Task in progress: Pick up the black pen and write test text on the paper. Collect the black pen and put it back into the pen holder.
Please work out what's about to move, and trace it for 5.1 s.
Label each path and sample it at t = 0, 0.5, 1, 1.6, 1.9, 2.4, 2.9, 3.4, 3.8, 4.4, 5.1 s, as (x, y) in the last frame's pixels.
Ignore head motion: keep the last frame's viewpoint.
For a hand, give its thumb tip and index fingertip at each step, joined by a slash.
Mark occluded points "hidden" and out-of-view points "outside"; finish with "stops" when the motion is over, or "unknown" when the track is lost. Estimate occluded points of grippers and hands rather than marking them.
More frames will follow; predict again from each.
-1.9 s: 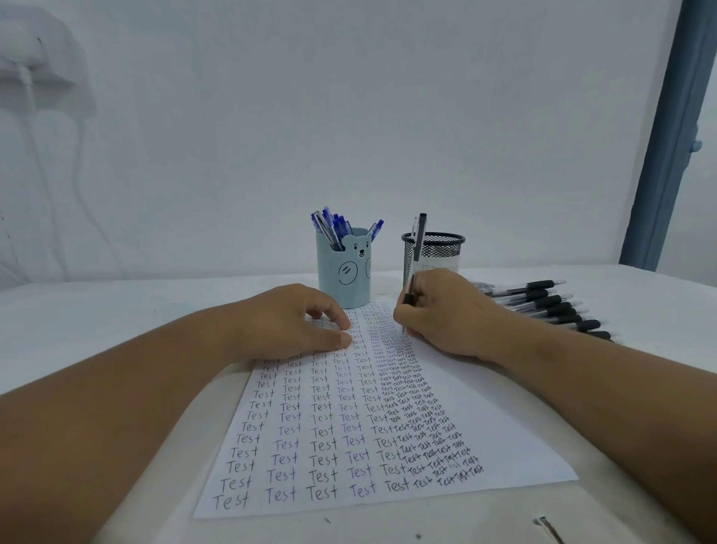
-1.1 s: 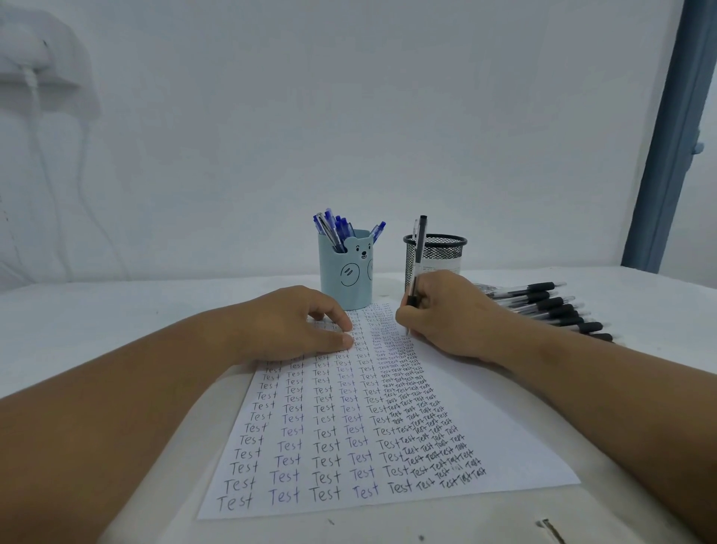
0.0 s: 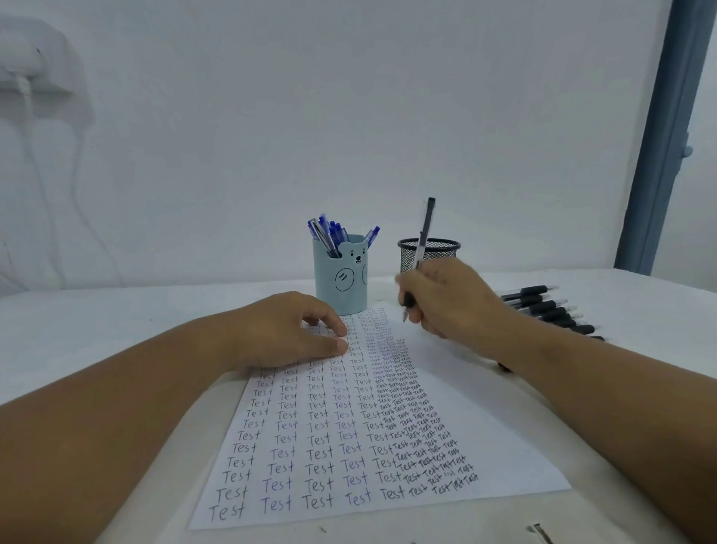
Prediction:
black pen: (418, 258) (417, 260) (386, 277) (382, 285) (382, 291) (382, 285) (480, 288) hidden hidden hidden hidden
black mesh pen holder: (430, 256) (430, 256) (430, 256) (430, 256) (430, 256) (430, 256) (430, 256) (430, 256) (439, 269) (410, 242) (389, 285)
left hand: (351, 343)/(350, 335) (351, 342)/(350, 335) (350, 341)/(350, 333) (348, 342)/(350, 333) (349, 341)/(349, 335) (349, 342)/(350, 334) (363, 339)/(366, 325) (441, 283)/(429, 237) (461, 253)/(422, 247) (434, 232)/(371, 181) (411, 273)/(365, 220)
right hand: (400, 277)/(407, 307) (410, 262)/(392, 261) (384, 267)/(385, 297) (388, 279)/(379, 298) (391, 286)/(384, 305) (389, 284)/(376, 300) (497, 283)/(473, 284) (510, 320)/(485, 297) (521, 308)/(490, 299) (475, 310)/(467, 266) (449, 332)/(472, 309)

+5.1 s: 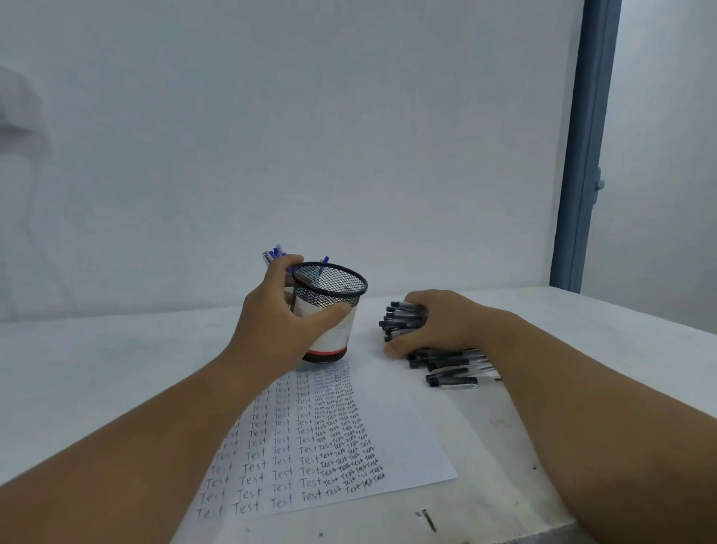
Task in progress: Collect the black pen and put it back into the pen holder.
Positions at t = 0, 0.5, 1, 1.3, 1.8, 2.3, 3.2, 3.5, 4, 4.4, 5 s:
black mesh pen holder: (326, 314) (324, 316) (326, 315) (327, 314) (345, 318) (359, 311) (356, 314) (345, 308) (339, 308) stops
bunch of black pens: (417, 320) (426, 302) (455, 260) (482, 247) (469, 248) (458, 251) (470, 230) (387, 249) (376, 276) (372, 283) (367, 294)
black pen: hidden hidden hidden (443, 319) (401, 326) (390, 341) (377, 347) stops
left hand: (347, 302)/(308, 255) (344, 303)/(307, 258) (342, 304)/(308, 259) (346, 303)/(310, 257) (374, 325)/(340, 261) (386, 319)/(350, 255) (391, 327)/(355, 256) (385, 313)/(345, 253) (374, 309)/(330, 251) (379, 313)/(334, 253) (376, 318)/(334, 255)
right hand: (386, 352)/(410, 330) (394, 324)/(430, 316) (427, 260)/(447, 268) (461, 230)/(472, 232) (461, 213)/(473, 221) (444, 224)/(449, 230) (480, 194)/(491, 208) (363, 225)/(377, 224) (371, 218)/(383, 236) (406, 210)/(417, 207) (357, 264)/(359, 254)

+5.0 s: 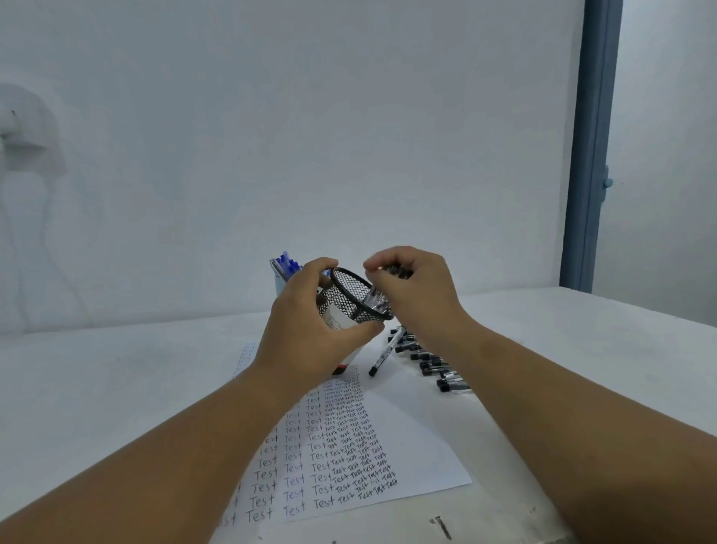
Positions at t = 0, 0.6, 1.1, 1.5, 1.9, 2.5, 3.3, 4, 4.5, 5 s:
black mesh pen holder: (348, 316) (319, 316) (321, 318) (320, 316) (323, 319) (322, 321) (323, 322) (358, 322) (357, 321) (352, 326)
bunch of black pens: (374, 298) (345, 282) (349, 284) (348, 282) (352, 285) (351, 288) (354, 290) (393, 311) hidden hidden
black pen: (385, 352) (385, 352) (383, 359) (376, 327) (425, 312) hidden hidden hidden hidden hidden
bunch of black pens: hidden hidden hidden hidden (436, 344) (427, 333) (444, 285) (480, 210) (410, 250) (398, 271)
left hand: (385, 322)/(340, 261) (349, 298)/(297, 254) (351, 300)/(301, 255) (349, 298)/(299, 255) (354, 302)/(304, 257) (353, 303)/(304, 260) (355, 306)/(308, 261) (401, 334)/(364, 266) (399, 317)/(348, 261) (387, 316)/(336, 263)
right hand: (364, 269)/(365, 259) (384, 341)/(365, 348) (379, 333)/(364, 346) (373, 326)/(364, 330) (406, 351)/(410, 326) (397, 361)/(429, 338) (423, 300)/(448, 299) (477, 149)/(482, 175) (393, 218)/(431, 196) (418, 219)/(409, 232)

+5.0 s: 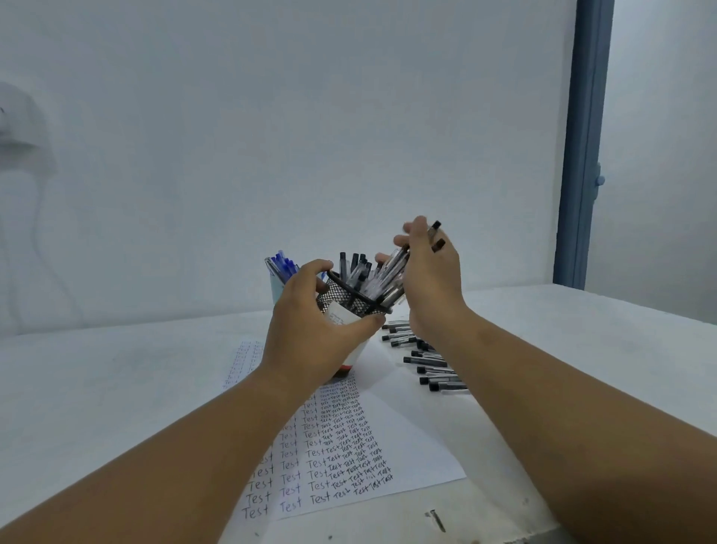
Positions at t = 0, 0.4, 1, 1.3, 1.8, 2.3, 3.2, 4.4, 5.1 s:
black mesh pen holder: (347, 324) (348, 323) (352, 326) (354, 325) (354, 325) (358, 317) (343, 319) (345, 328) (329, 322)
bunch of black pens: (393, 269) (388, 269) (384, 268) (386, 271) (383, 279) (382, 278) (373, 283) (378, 292) (360, 283)
bunch of black pens: (441, 374) (441, 374) (441, 374) (441, 374) (441, 374) (441, 374) (441, 374) (466, 341) (430, 129)
left hand: (383, 314)/(332, 261) (385, 322)/(342, 281) (396, 323)/(351, 282) (396, 325)/(352, 284) (395, 323)/(351, 282) (401, 325)/(352, 274) (387, 321)/(339, 274) (390, 333)/(343, 280) (372, 321)/(326, 279)
right hand: (413, 217)/(404, 230) (399, 205)/(387, 226) (342, 253)/(382, 211) (355, 225)/(399, 194) (371, 206)/(397, 183) (393, 237)/(397, 227) (427, 230)/(405, 262) (437, 360)/(459, 350) (403, 148)/(429, 135)

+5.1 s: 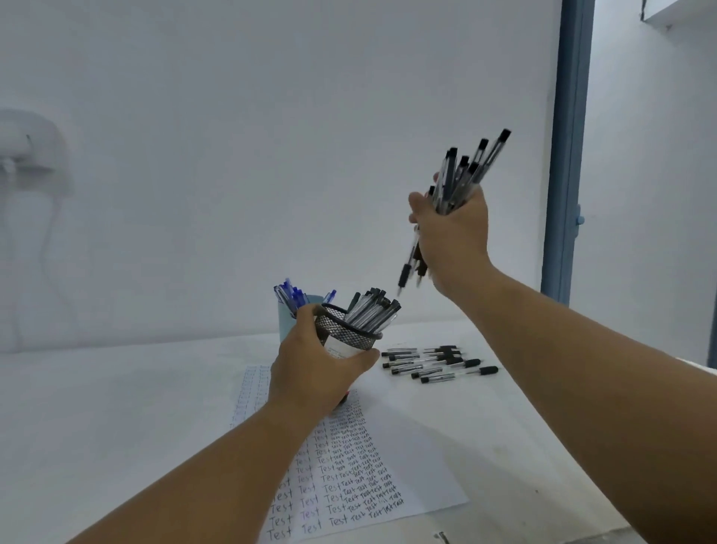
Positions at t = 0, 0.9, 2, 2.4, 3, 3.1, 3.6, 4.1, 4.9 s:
bunch of black pens: (448, 206) (388, 287) (402, 296) (392, 304) (383, 304) (385, 308) (383, 312) (376, 302) (386, 309)
left hand: (379, 351)/(335, 310) (375, 348)/(326, 311) (389, 354)/(343, 314) (387, 356)/(339, 313) stops
right hand: (410, 196)/(434, 187) (354, 257)/(375, 283) (430, 261)/(411, 274) (357, 272)/(406, 267) (369, 258)/(391, 270) (370, 261)/(412, 262) (426, 260)/(400, 273) (325, 300)/(387, 264) (375, 259)/(421, 250)

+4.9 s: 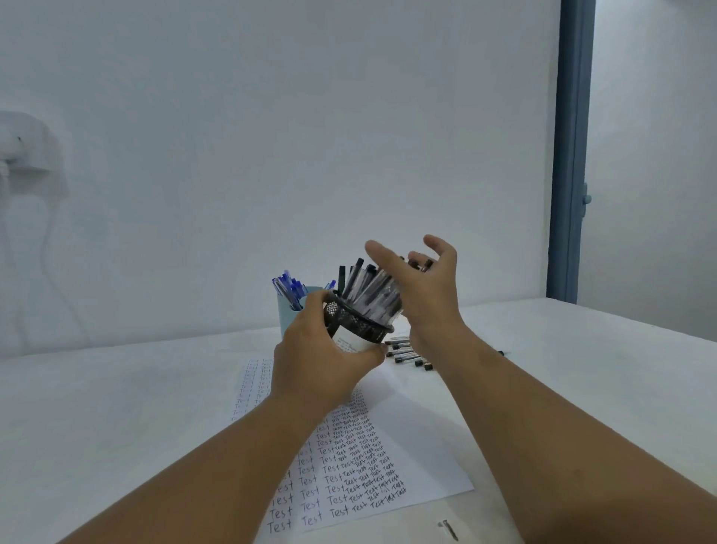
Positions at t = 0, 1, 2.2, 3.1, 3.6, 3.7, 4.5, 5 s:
black mesh pen holder: (350, 338) (354, 340) (352, 342) (340, 337) (330, 340) stops
bunch of black pens: (384, 296) (386, 306) (384, 314) (372, 302) (362, 302) stops
bunch of black pens: (413, 352) (413, 352) (413, 352) (413, 352) (417, 348) (420, 349) (431, 347) (436, 354)
left hand: (391, 348)/(344, 298) (394, 353)/(349, 299) (392, 357)/(349, 301) (380, 343)/(333, 296) (367, 340)/(322, 299) stops
right hand: (372, 245)/(419, 234) (383, 270)/(389, 262) (374, 283)/(374, 277) (427, 214)/(389, 236) (400, 365)/(406, 335) (399, 362)/(412, 352) (403, 369)/(440, 347) (424, 381)/(450, 362)

